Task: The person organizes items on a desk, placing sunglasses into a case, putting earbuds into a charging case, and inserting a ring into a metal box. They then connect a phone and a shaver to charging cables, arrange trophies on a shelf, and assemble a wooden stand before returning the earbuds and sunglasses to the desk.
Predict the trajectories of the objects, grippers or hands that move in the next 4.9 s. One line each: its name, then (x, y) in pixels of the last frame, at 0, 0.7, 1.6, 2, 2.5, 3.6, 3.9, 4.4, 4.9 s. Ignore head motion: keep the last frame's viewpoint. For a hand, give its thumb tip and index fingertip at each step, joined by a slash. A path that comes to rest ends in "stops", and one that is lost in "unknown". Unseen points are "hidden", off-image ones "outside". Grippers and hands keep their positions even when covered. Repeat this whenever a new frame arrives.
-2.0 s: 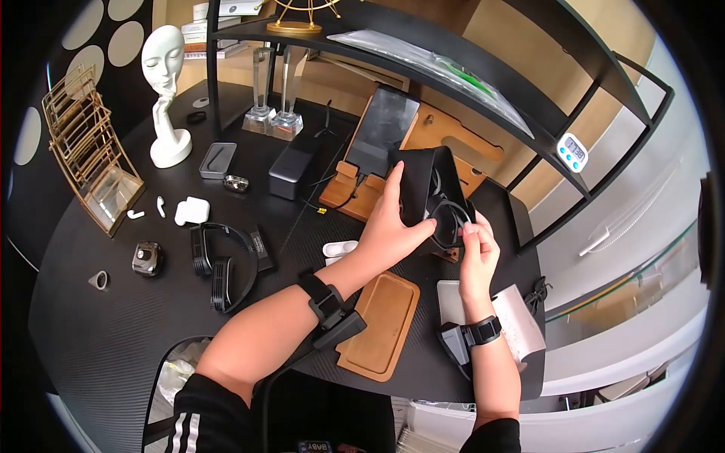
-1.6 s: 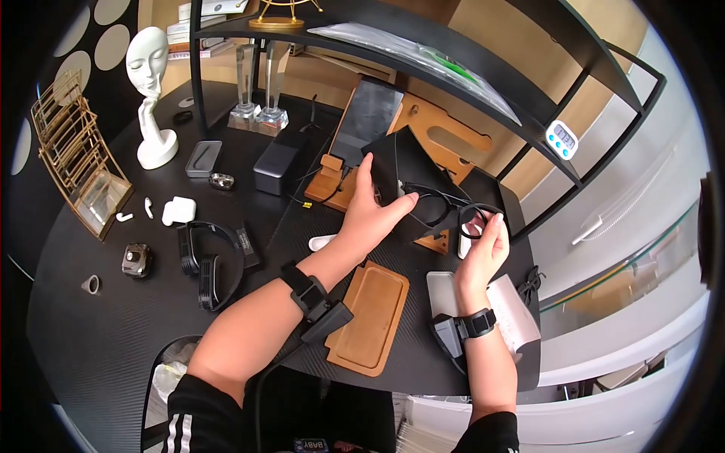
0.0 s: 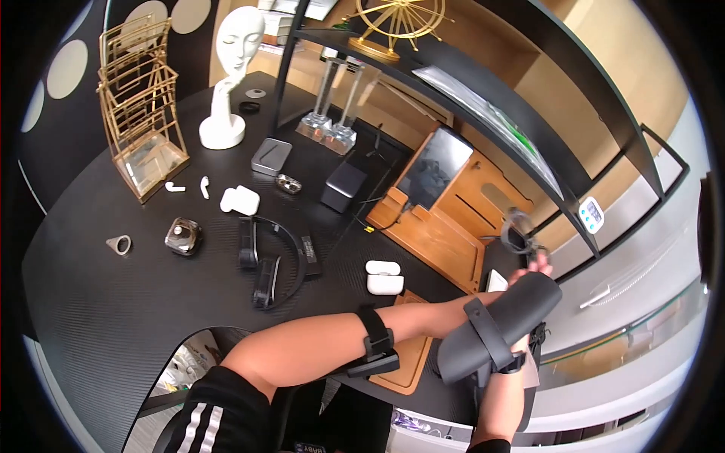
black glasses case with strap: (498, 326) (471, 255) (452, 256) (432, 243) (439, 216) (522, 260) (510, 259) stops
black-framed eyeglasses: (523, 240) (195, 288) (163, 291) (156, 253) stops
left hand: (501, 332)/(524, 297) (465, 253)/(465, 233) (443, 232)/(459, 236) (441, 231)/(448, 229) (468, 255)/(464, 224) (461, 273)/(462, 260) (459, 268)/(460, 256) (460, 265)/(464, 259) (453, 260)/(458, 255)
right hand: (551, 267)/(540, 256) (236, 246)/(218, 257) (176, 282)/(182, 291) (172, 293)/(191, 316) (443, 280)/(478, 240) (547, 274)/(537, 268) (538, 278)/(548, 279) (524, 304)/(523, 296) (523, 309)/(516, 303)

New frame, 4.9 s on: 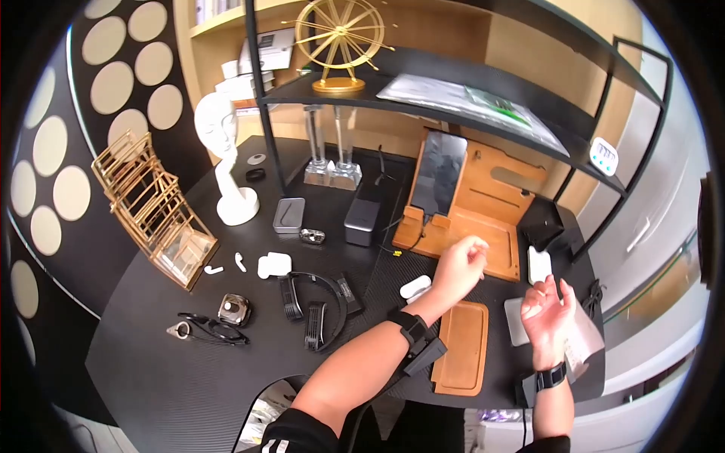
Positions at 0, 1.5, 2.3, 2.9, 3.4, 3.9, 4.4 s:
black glasses case with strap: (542, 224) (542, 224) (542, 224) (561, 235) (550, 233) stops
left hand: (482, 255)/(486, 249) (475, 239)/(457, 213) (398, 198)/(411, 199) (417, 216)/(411, 207) (410, 210)/(409, 207) (405, 213)/(398, 207) (433, 225)/(425, 213)
right hand: (563, 280)/(553, 277) (562, 285)/(552, 286) (553, 274)/(546, 280) (563, 233)/(571, 240) (533, 211)/(536, 203) (446, 190)/(463, 177) (448, 179)/(454, 185)

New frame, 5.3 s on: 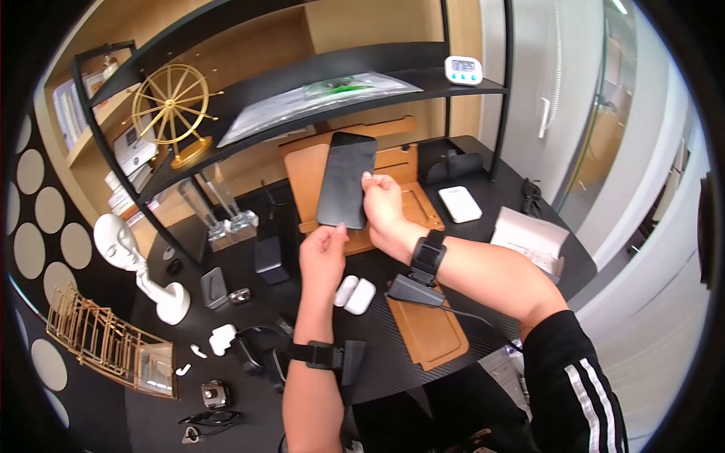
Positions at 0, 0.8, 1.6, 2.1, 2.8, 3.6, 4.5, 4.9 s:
black smartphone: (346, 180) (516, 265) (507, 294) (516, 284) (525, 279) stops
left hand: (341, 224)/(345, 239) (324, 224)/(332, 235) (320, 227)/(329, 238) (313, 227)/(323, 236) (332, 228)/(343, 236) (290, 240)/(292, 227) (285, 241)/(287, 233) (286, 244)/(286, 234)
right hand: (365, 171)/(364, 180) (532, 251)/(529, 251) (516, 276)/(509, 269) (517, 273)/(510, 261) (353, 227)/(344, 225) (255, 276)/(253, 252) (258, 255)/(269, 217) (257, 256)/(269, 219)

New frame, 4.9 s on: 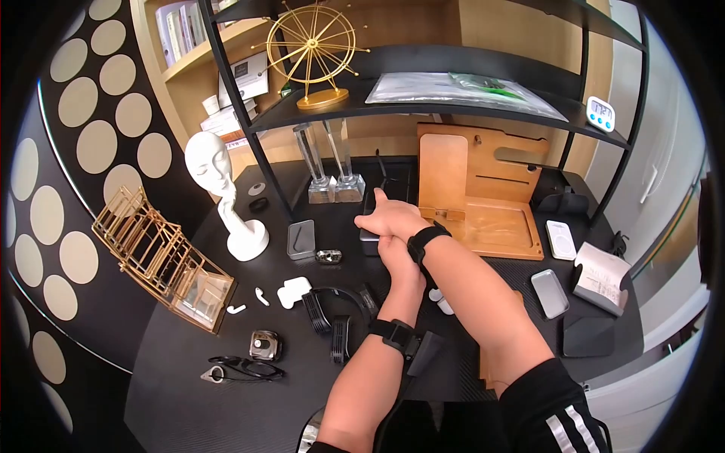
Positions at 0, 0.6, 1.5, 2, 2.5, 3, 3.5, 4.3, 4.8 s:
dark gray power bank: (372, 224) (381, 223) (384, 217) (379, 214) (379, 216) (374, 223) (386, 221) stops
left hand: (401, 222)/(403, 213) (413, 219)/(417, 215) (387, 222)/(380, 208) (387, 235)/(377, 214) (383, 235)/(370, 212) (380, 247)/(365, 215) (393, 243)/(377, 217) (399, 241)/(384, 214) (398, 241)/(387, 214)
right hand: (364, 224)/(383, 191) (388, 249)/(391, 227) (572, 239)/(549, 238) (547, 258)/(532, 264) stops

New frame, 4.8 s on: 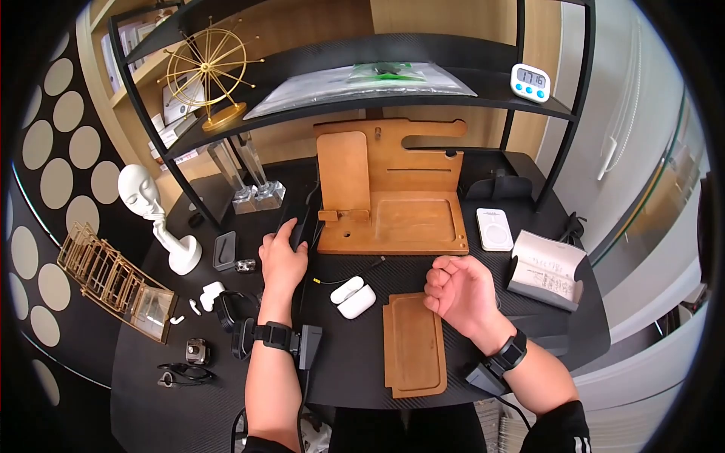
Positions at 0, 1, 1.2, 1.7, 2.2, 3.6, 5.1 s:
dark gray power bank: (294, 231) (272, 229) (267, 242) stops
slotted wooden phone backrest: (344, 174) (344, 174) (344, 174) (344, 174) (344, 174) (342, 171) (157, 423)
small notched wooden ledge: (342, 215) (342, 215) (342, 215) (342, 215) (342, 215) (344, 210) (138, 414)
left hand: (304, 246)/(291, 220) (282, 237)/(274, 218) (301, 230)/(298, 216) (351, 255)/(355, 248) (366, 268)/(369, 263) (339, 227)/(319, 200) (128, 409)/(123, 403)
right hand: (456, 258)/(441, 265) (455, 258)/(439, 266) (455, 257)/(440, 266) (452, 258)/(438, 268) (435, 269)/(428, 276) (358, 190)/(362, 178) (166, 418)/(169, 416)

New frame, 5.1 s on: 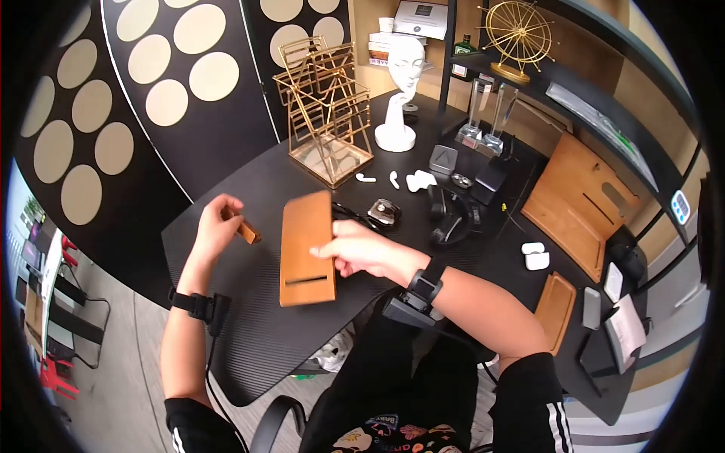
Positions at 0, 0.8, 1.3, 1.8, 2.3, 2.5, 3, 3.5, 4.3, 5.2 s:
black-framed eyeglasses: (355, 217) (355, 217) (355, 217) (346, 218) (333, 218) (328, 223) (304, 246) stops
slotted wooden phone backrest: (307, 248) (268, 267) (296, 232) (286, 211) stops
small notched wooden ledge: (246, 230) (255, 194) stops
small white earbud charging case: (420, 180) (420, 180) (420, 180) (428, 179) (336, 214) (313, 214) (316, 196) (315, 200) (313, 199) (331, 200)
compact square metallic shaver: (384, 213) (384, 213) (384, 213) (352, 225) (316, 238) (301, 244) stops
silver ring with pointed tip: (315, 218) (315, 218) (338, 199) stops
left hand: (240, 219)/(240, 209) (279, 235)/(269, 215) (307, 225)/(317, 196) (427, 224)/(423, 197) (331, 259)/(337, 233) (311, 257)/(307, 228) (318, 222)/(313, 207) (302, 200)/(302, 197) (306, 208)/(310, 193) (482, 213)/(486, 187)
right hand: (314, 250)/(314, 250) (299, 329)/(290, 311) (417, 364)/(406, 347) (444, 409)/(432, 392) (424, 417)/(410, 401) (412, 418)/(399, 404) (437, 412)/(424, 397) (445, 408)/(431, 391) unknown

